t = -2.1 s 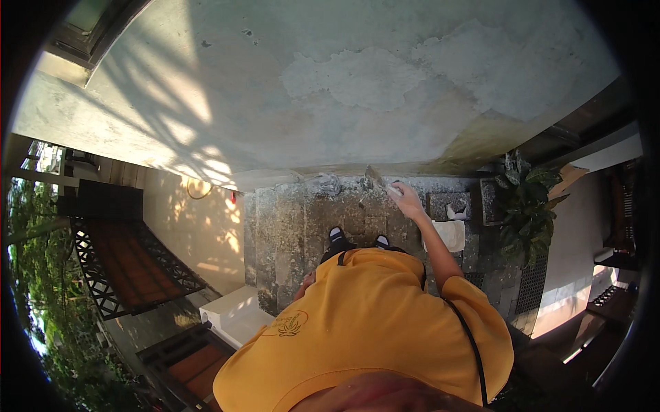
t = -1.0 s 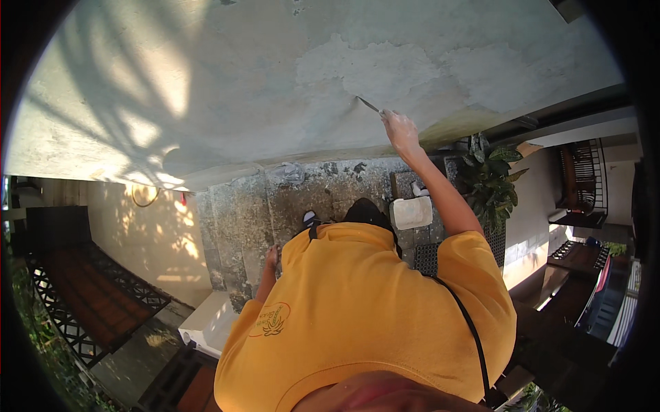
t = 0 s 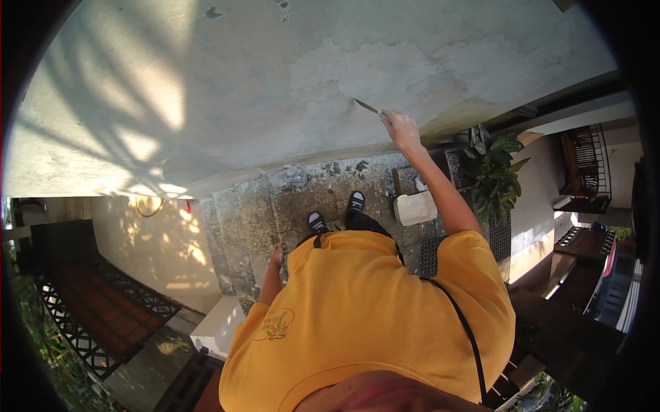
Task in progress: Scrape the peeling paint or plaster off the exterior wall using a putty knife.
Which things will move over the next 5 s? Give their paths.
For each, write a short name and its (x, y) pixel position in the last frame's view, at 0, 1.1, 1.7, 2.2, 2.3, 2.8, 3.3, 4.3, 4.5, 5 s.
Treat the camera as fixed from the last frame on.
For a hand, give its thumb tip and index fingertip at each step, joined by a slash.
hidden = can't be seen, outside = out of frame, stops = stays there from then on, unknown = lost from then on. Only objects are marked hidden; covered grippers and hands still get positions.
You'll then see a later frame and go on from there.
metal putty knife: (377, 112) (383, 102) (380, 103) (388, 106) (379, 110) (382, 104) (365, 137) (375, 110) (372, 111) (385, 117)
left hand: (281, 242)/(286, 242) (283, 245)/(287, 246) (280, 242)/(285, 242) (281, 242)/(286, 241) (280, 241)/(285, 241) (283, 245)/(288, 245) (279, 242)/(284, 242) (297, 228)/(298, 227) (303, 229)/(303, 228) (315, 231)/(315, 232)
right hand: (388, 119)/(389, 113) (392, 109)/(391, 105) (392, 113)/(392, 107) (392, 114)/(393, 110) (389, 116)/(391, 112) (391, 115)/(391, 110) (371, 138)/(372, 133) (384, 119)/(383, 110) (382, 119)/(381, 110) (394, 123)/(394, 116)

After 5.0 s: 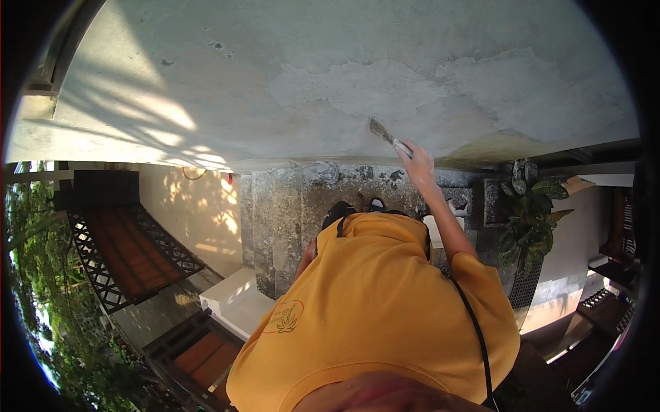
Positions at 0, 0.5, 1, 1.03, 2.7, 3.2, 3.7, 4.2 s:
metal putty knife: (391, 139) (384, 160) (359, 140) (362, 139) (361, 132) (367, 136) (383, 142) (402, 138)
right hand: (399, 148)/(402, 139) (387, 166)/(386, 163) (367, 140)/(360, 142) (368, 139)/(361, 141) (367, 133)/(363, 135) (372, 136)/(368, 136) (386, 145)/(382, 144) (410, 155)/(413, 139)

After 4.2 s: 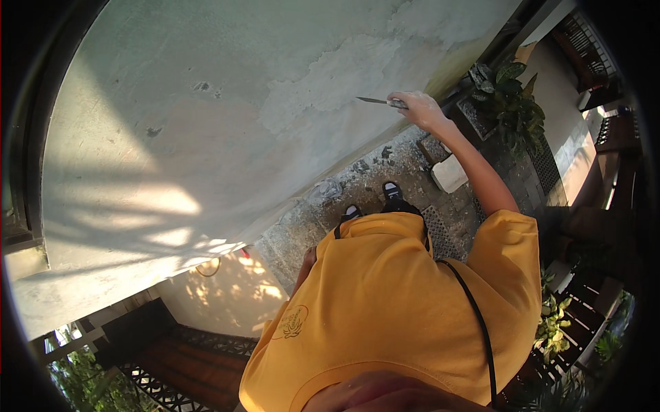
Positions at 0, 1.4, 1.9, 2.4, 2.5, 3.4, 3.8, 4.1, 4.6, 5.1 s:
metal putty knife: (385, 102) (379, 96) (379, 93) (369, 94) (361, 104) (353, 107) (349, 113) (349, 107) (331, 118) (329, 110)
left hand: (316, 248)/(319, 246) (368, 238)/(370, 237) (370, 238)/(371, 238) (367, 242)/(368, 241) (365, 240)/(367, 240) (327, 252)/(329, 251) (309, 235)/(312, 234) (317, 240)/(322, 240) (321, 243)/(327, 241) (320, 250)/(325, 247)
right hand: (400, 110)/(393, 97) (395, 103)/(383, 94) (397, 99)/(383, 90) (393, 93)/(375, 87) (384, 101)/(369, 96) (371, 116)/(363, 103) (365, 120)/(358, 106) (366, 114)/(359, 101) (350, 120)/(342, 108) (344, 116)/(339, 107)

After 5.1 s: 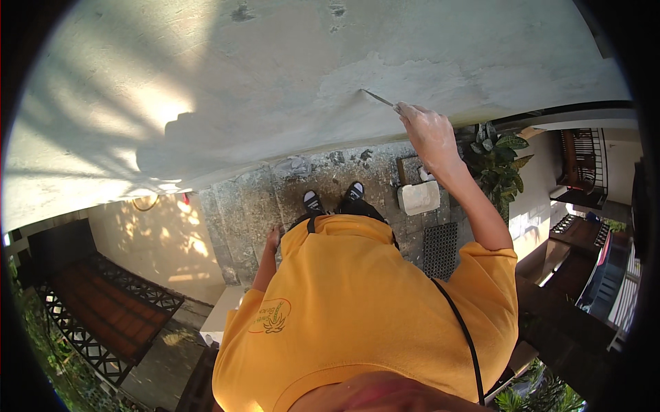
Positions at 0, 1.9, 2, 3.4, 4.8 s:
metal putty knife: (393, 105) (434, 176) (440, 187) (416, 126) (397, 127)
left hand: (279, 224)/(283, 223) (274, 199)/(276, 196) (277, 160)/(280, 156) (120, 68)/(122, 61) (130, 55)/(132, 49)
right hand: (404, 118)/(403, 108) (434, 185)/(432, 177) (435, 198)/(441, 189) (423, 116)/(424, 128) (414, 133)/(408, 141)

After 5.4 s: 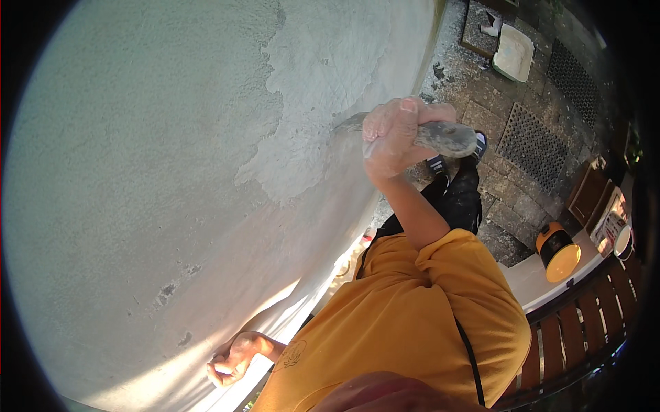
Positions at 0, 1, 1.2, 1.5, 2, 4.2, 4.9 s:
metal putty knife: (402, 131) (402, 155) (402, 152) (397, 153) (397, 155) (418, 102) (413, 101)
right hand: (419, 101)/(435, 115) (404, 130)/(417, 141) (406, 127)/(419, 138) (394, 126)/(411, 137) (398, 130)/(413, 142) (420, 65)/(426, 78) (414, 68)/(423, 78)

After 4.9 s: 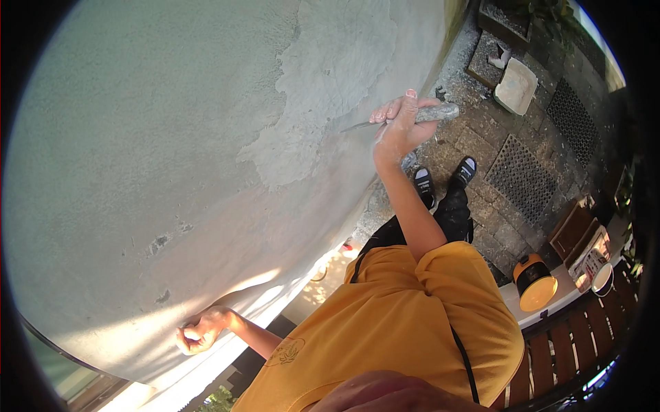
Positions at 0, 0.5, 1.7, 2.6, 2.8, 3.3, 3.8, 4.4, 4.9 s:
metal putty knife: (400, 118) (495, 130) (374, 96) (380, 94) (381, 94) (378, 85) (389, 88) (383, 91) (444, 128)
left hand: (182, 331)/(178, 328) (200, 317)/(198, 315) (406, 233)/(409, 229) (407, 232)/(412, 230) (413, 222)/(418, 220) (438, 229)/(440, 225) (452, 239)/(454, 235) (449, 236)/(452, 233) (436, 235)/(439, 232)
right hand: (405, 90)/(412, 100) (487, 133)/(490, 130) (403, 94)/(385, 81) (401, 100)/(386, 85) (401, 95)/(386, 79) (394, 91)/(380, 77) (402, 97)/(392, 83) (402, 95)/(391, 81) (463, 120)/(446, 126)

